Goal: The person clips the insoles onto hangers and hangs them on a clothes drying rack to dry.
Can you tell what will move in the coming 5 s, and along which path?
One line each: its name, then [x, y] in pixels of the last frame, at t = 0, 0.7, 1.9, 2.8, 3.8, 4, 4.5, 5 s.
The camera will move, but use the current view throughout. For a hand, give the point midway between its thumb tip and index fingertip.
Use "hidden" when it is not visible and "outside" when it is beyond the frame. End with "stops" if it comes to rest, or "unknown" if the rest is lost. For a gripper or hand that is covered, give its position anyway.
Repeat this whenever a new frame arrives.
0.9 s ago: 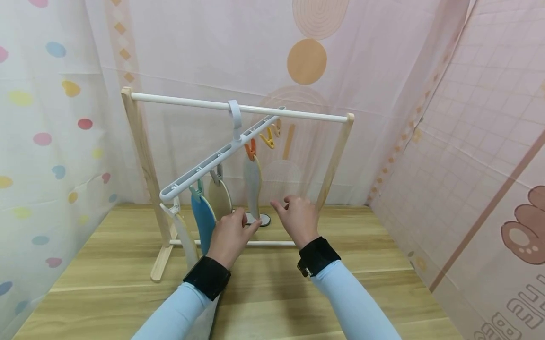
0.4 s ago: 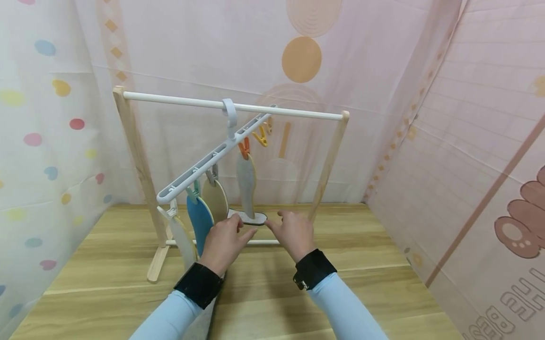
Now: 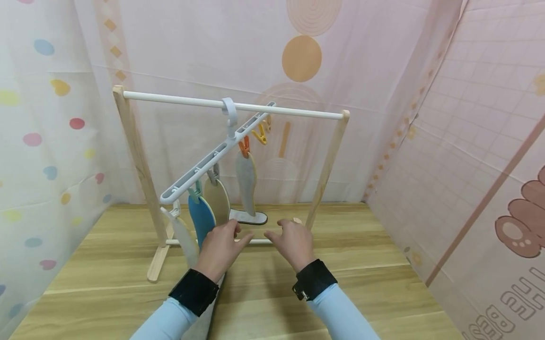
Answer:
gray insole with black edge: [203, 318] [203, 318] [203, 318] [211, 294] [209, 294] [209, 291] [209, 289] [211, 286]
left hand: [235, 233] [223, 248] [200, 266] [198, 274] [200, 274] stops
right hand: [259, 228] [260, 246] [260, 259] [261, 261] stops

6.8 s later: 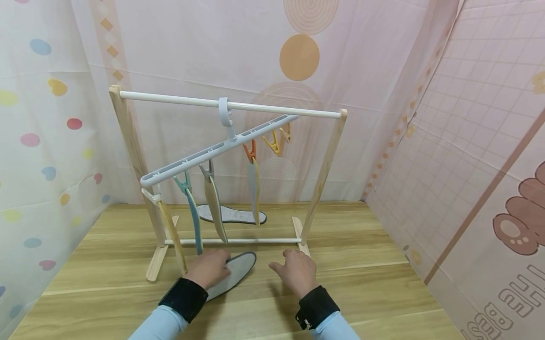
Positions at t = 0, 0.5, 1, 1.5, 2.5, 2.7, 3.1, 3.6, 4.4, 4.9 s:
gray insole with black edge: [223, 280] [230, 273] [235, 266] [238, 259] [234, 255] [231, 253] [232, 252] [234, 248] [240, 243] [244, 237]
left hand: [215, 268] [223, 264] [227, 256] [231, 250] [227, 244] [224, 243] [224, 241] [225, 239] [232, 230] [236, 224]
right hand: [264, 259] [265, 257] [266, 255] [267, 254] [268, 252] [268, 252] [269, 253] [269, 249] [273, 234] [277, 223]

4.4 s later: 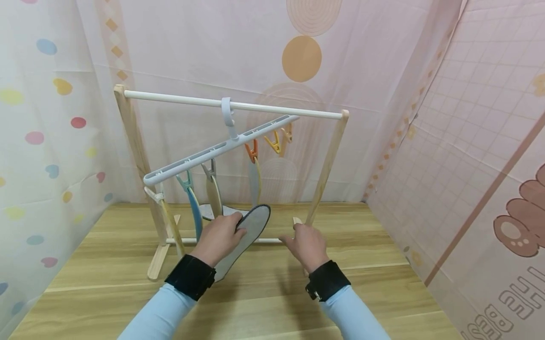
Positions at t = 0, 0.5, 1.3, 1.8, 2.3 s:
gray insole with black edge: [240, 242] [244, 236] [251, 226] [258, 221] hidden
left hand: [232, 229] [236, 223] [239, 217] [245, 212] unknown
right hand: [274, 233] [278, 222] [280, 203] [279, 182] unknown

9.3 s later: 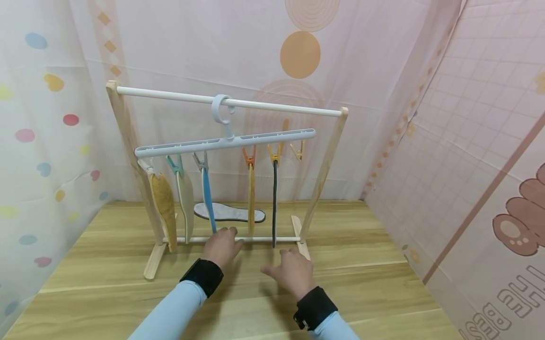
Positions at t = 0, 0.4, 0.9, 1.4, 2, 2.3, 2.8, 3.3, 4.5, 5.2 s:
left hand: [227, 237] [227, 232] [234, 226] [230, 223] [229, 222] [229, 223] [227, 226] [229, 228] [228, 223] [214, 224]
right hand: [259, 261] [258, 264] [260, 265] [261, 267] [264, 270] stops

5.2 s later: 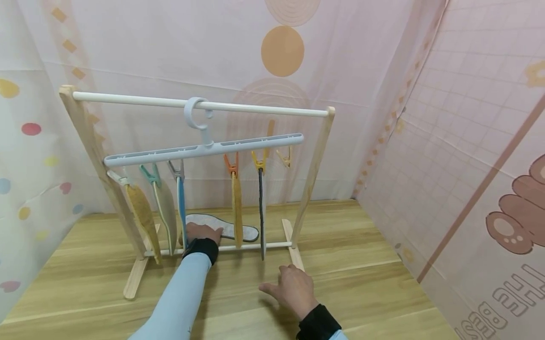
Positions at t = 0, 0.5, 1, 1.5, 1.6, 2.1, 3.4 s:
gray insole with black edge: [221, 229] [220, 229] [222, 235] [220, 237] [218, 235] [224, 230] [224, 204]
left hand: [200, 233] [199, 235] [200, 231] [209, 235] [208, 234] [208, 231] [208, 204]

